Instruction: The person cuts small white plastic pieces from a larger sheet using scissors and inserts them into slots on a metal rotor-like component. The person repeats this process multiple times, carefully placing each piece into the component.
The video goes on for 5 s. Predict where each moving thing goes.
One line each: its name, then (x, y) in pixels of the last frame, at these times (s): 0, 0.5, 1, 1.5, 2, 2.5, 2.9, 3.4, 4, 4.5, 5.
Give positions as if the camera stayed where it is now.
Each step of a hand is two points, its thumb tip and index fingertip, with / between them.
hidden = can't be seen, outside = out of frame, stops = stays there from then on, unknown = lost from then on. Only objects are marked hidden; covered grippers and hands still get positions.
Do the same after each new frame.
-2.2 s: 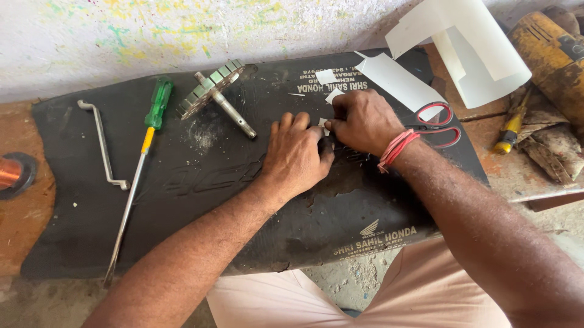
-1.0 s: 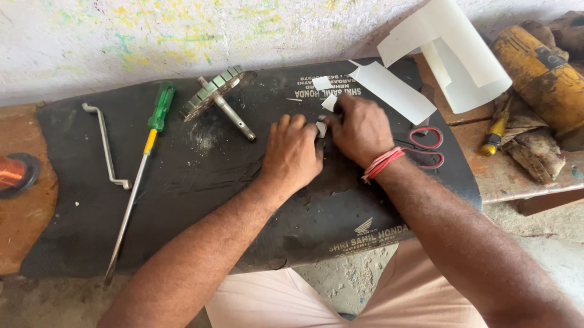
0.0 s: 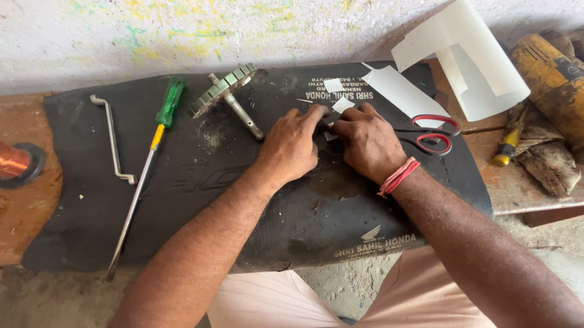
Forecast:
red and black scissors: (412, 135) (419, 142) (416, 142) (415, 139) (416, 148) (410, 140) (410, 135) (416, 136) (406, 133) (410, 135) (417, 140)
left hand: (310, 144)/(322, 108) (309, 142)/(318, 118) (308, 143)/(317, 121) stops
right hand: (350, 141)/(333, 131) (356, 151)/(338, 140) (356, 153)/(332, 137) (357, 156)/(335, 141) (353, 159)/(336, 140) (352, 150)/(331, 137) (352, 145)/(332, 135) (362, 148)/(338, 133) (350, 141)/(329, 133) (350, 142)/(331, 135) (359, 157)/(335, 141)

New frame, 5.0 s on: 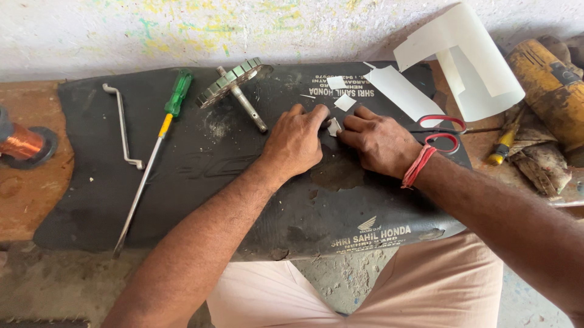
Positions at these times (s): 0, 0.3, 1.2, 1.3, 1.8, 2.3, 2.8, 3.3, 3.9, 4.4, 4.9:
small white plastic piece: (334, 127) (335, 129) (332, 111) (325, 98) (315, 105) (323, 113) (325, 116) (323, 120) (326, 118) (321, 112) (320, 113)
left hand: (314, 135)/(322, 117) (313, 134)/(320, 118) (320, 105)/(317, 93) (317, 98)/(315, 96) (311, 101)/(306, 98) (319, 110)/(316, 104) (320, 115)/(315, 113) (320, 120)/(315, 119) (323, 118)/(319, 115) (316, 112)/(308, 113) (313, 110)/(308, 111)
right hand: (363, 151)/(340, 134) (364, 152)/(341, 137) (340, 112)/(340, 107) (334, 101)/(336, 98) (330, 111)/(333, 100) (328, 114)/(334, 110) (330, 118)/(333, 114) (327, 121)/(334, 118) (330, 118)/(337, 118) (326, 126)/(324, 103) (322, 122)/(321, 108)

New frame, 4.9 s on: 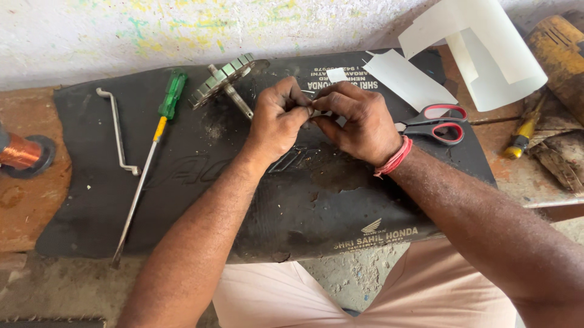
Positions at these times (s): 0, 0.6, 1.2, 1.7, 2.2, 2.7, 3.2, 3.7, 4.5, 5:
slotted metal rotor with shaft: (224, 80) (224, 80) (227, 73) (291, 89) (281, 103) (273, 100) (283, 102) stops
small white plastic piece: (316, 111) (321, 104) (322, 104) (319, 98) (299, 114) (306, 109) (300, 109) (292, 102) hidden hidden
left hand: (309, 108)/(302, 109) (252, 69)/(236, 41) (236, 71)/(217, 77) (294, 95)/(280, 93) (296, 142)/(258, 50) (287, 129)/(273, 47) (295, 136)/(283, 51) (290, 136)/(286, 49) stops
right hand: (317, 122)/(315, 107) (324, 112)/(327, 100) (324, 111)/(329, 104) (321, 106)/(326, 99) (302, 124)/(306, 116) (309, 122)/(316, 108) (303, 120)/(308, 107) (295, 111)/(296, 104) (295, 116)/(298, 108) (297, 113)/(301, 105)

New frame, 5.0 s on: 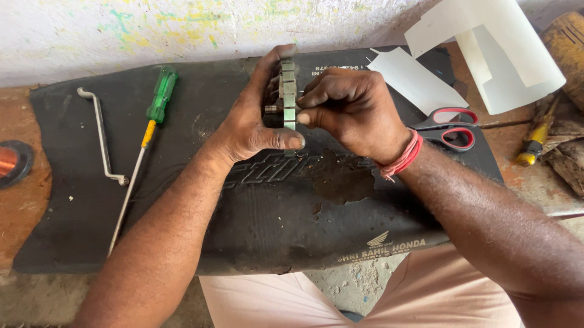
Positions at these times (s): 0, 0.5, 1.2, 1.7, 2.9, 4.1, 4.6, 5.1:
slotted metal rotor with shaft: (288, 104) (289, 104) (286, 105) (285, 104) (286, 106) (316, 114) stops
small white plastic piece: hidden hidden (299, 109) (300, 107) (297, 110) (347, 102) stops
left hand: (295, 149)/(284, 50) (297, 151)/(286, 49) (294, 150)/(284, 48) (293, 149)/(282, 50) (294, 152)/(283, 51) (337, 143)/(309, 91) (337, 143)/(318, 106) (334, 144)/(316, 108)
right hand: (300, 119)/(305, 111) (301, 120)/(303, 113) (299, 125)/(316, 114) (311, 130)/(316, 112) (302, 118)/(308, 110) (337, 132)/(316, 79) (332, 116)/(317, 81) (330, 118)/(316, 82)

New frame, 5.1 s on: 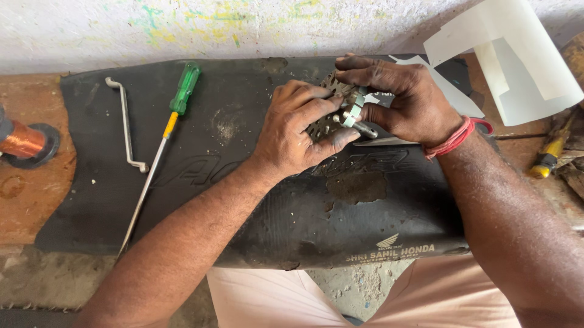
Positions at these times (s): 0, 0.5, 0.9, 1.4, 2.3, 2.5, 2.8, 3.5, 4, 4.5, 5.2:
slotted metal rotor with shaft: (339, 110) (339, 109) (338, 110) (317, 78) (314, 83) (314, 83) (313, 85) (313, 84) (322, 79) (316, 81) (330, 104)
left hand: (355, 142)/(339, 104) (353, 140)/(342, 101) (352, 139)/(337, 99) (315, 91)/(314, 67) (325, 94)/(308, 77) (315, 89)/(305, 77) (311, 93)/(303, 79) (313, 94)/(304, 81) (323, 84)/(306, 79) (319, 89)/(307, 72) (321, 92)/(331, 91)
right hand: (352, 116)/(341, 79) (360, 112)/(342, 77) (362, 109)/(341, 79) (350, 68)/(343, 49) (345, 73)/(337, 56) (344, 74)/(336, 57) (344, 77)/(334, 60) (343, 79)/(335, 61) (340, 77)/(336, 58) (347, 74)/(336, 56) (337, 126)/(336, 80)

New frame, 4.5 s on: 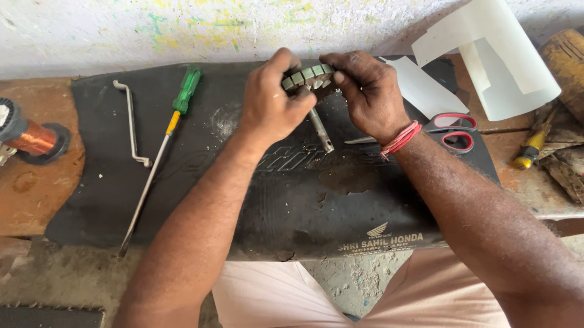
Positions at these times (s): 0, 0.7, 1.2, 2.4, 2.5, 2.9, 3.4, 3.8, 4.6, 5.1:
slotted metal rotor with shaft: (308, 81) (322, 101) (322, 104) (315, 107) (314, 106) (311, 107) (323, 104) stops
left hand: (311, 89)/(300, 73) (311, 90)/(322, 90) (315, 98)/(320, 96) (315, 92)/(315, 95) (315, 92)/(315, 96) (323, 92)/(314, 95) (324, 89)/(316, 88) (310, 99)/(315, 89) stops
right hand: (336, 74)/(325, 57) (328, 122)/(326, 80) (324, 119)/(328, 82) (312, 124)/(328, 90) (317, 129)/(326, 90) (315, 117)/(329, 94) (329, 110)/(338, 61) (330, 118)/(336, 69) (332, 116)/(331, 65) (335, 114)/(335, 65)

